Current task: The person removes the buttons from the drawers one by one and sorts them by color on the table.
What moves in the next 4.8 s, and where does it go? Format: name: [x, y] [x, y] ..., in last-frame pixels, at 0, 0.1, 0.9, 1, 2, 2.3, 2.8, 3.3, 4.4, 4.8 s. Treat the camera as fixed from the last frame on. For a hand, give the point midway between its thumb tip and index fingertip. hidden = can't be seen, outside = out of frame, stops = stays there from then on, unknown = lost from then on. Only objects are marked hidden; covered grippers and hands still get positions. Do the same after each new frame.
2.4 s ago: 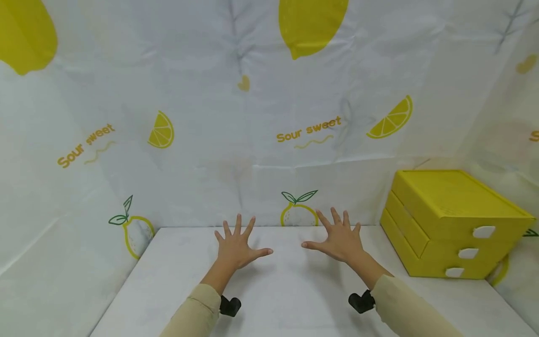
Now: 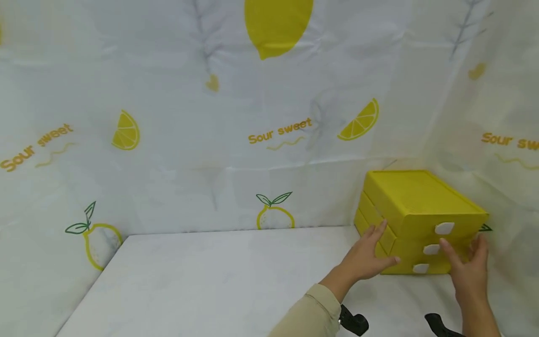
yellow three-drawer cabinet: [417, 221] [417, 221] [415, 225] [415, 225] [396, 227] [380, 228] [363, 228] [343, 229] [297, 231] [279, 230]
yellow drawer with white handle: [443, 227] [443, 227] [428, 230] [429, 230] [404, 233] [388, 233] [368, 235] [348, 236] [299, 238] [282, 236]
left hand: [401, 240] [402, 241] [390, 222] [389, 222] [365, 226] [350, 228] [332, 230] [313, 232] [267, 237] [250, 238]
right hand: [474, 237] [471, 238] [460, 239] [458, 238] [437, 242] [419, 242] [399, 242] [382, 241] [335, 241] [317, 240]

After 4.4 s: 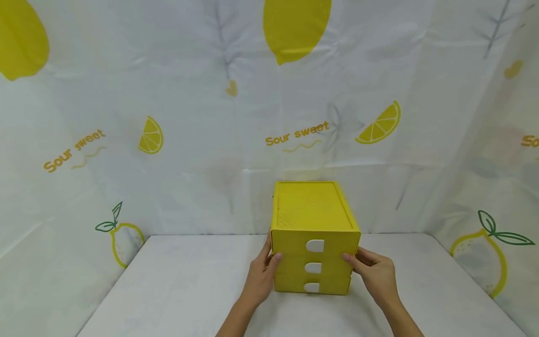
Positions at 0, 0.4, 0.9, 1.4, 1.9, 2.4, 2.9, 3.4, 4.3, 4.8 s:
yellow three-drawer cabinet: [313, 237] [294, 235] [285, 233] stops
yellow drawer with white handle: [315, 243] [297, 241] [287, 238] stops
left hand: [282, 242] [265, 241] [256, 240] [255, 238] [255, 237] [256, 237] [249, 225] [250, 214] stops
right hand: [353, 249] [334, 247] [324, 242] [322, 240] [323, 239] [333, 232] [325, 235] [309, 238] [293, 238] [292, 239]

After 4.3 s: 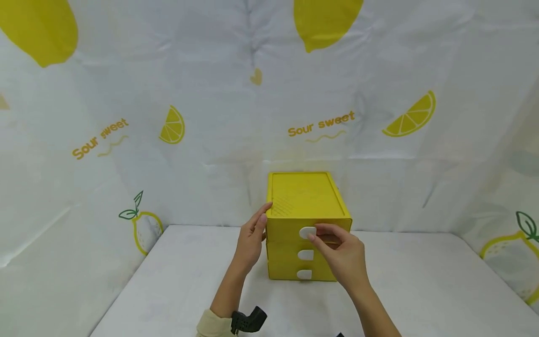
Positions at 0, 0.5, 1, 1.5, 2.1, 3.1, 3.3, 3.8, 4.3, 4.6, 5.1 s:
yellow drawer with white handle: [308, 231] [307, 232] [307, 233] [308, 236] [309, 239] [309, 241] [309, 241] [309, 243] [310, 248] [310, 251] [312, 256]
right hand: [317, 233] [317, 235] [318, 237] [319, 239] [319, 244] [341, 231] [338, 233] [338, 239] [342, 248] [343, 254] [345, 264]

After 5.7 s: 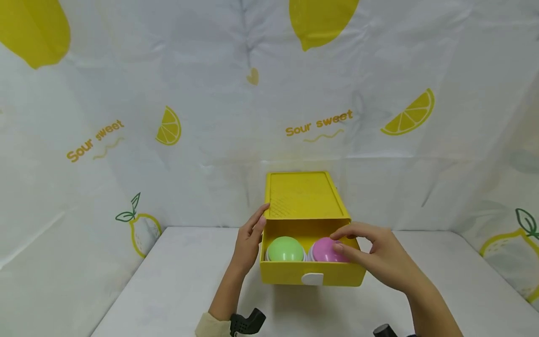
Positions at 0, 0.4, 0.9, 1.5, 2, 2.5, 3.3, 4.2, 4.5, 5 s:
pink dome button with white base: [328, 251] [328, 251] [328, 251] [329, 250] [331, 248] [331, 247] [334, 238] [356, 219] [369, 218] [383, 218]
right hand: [340, 247] [326, 239] [318, 247] [325, 249] [327, 247] [327, 245] [338, 227] [372, 208] [385, 206] [398, 206]

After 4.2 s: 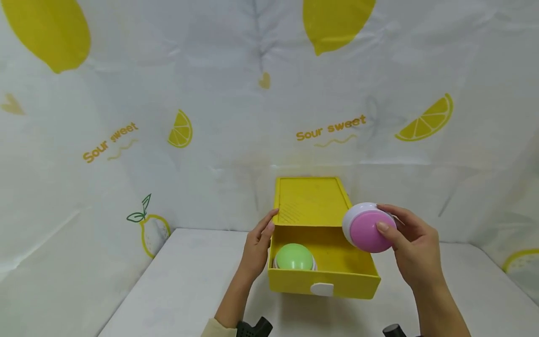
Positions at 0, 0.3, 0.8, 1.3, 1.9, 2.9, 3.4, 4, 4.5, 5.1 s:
pink dome button with white base: [369, 227] [383, 227] [398, 227] [391, 235] [382, 250] [380, 261] [379, 263] [382, 263] [380, 260] [379, 249]
right hand: [385, 217] [399, 215] [413, 214] [405, 222] [395, 238] [392, 250] [394, 252] [389, 260] [387, 259] [386, 249]

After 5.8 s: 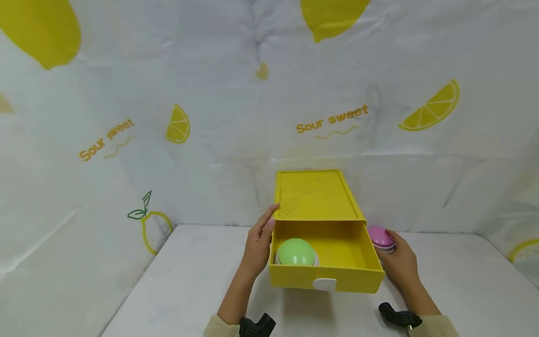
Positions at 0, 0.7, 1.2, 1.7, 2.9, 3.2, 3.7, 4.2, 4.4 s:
green dome button with white base: [296, 254] [296, 254] [296, 254] [296, 254] [295, 253] [295, 252] [295, 249] [294, 247] [303, 239]
right hand: [386, 239] [390, 218] [375, 217] [333, 230] [296, 251] [297, 251] [295, 242] [291, 244] [302, 231]

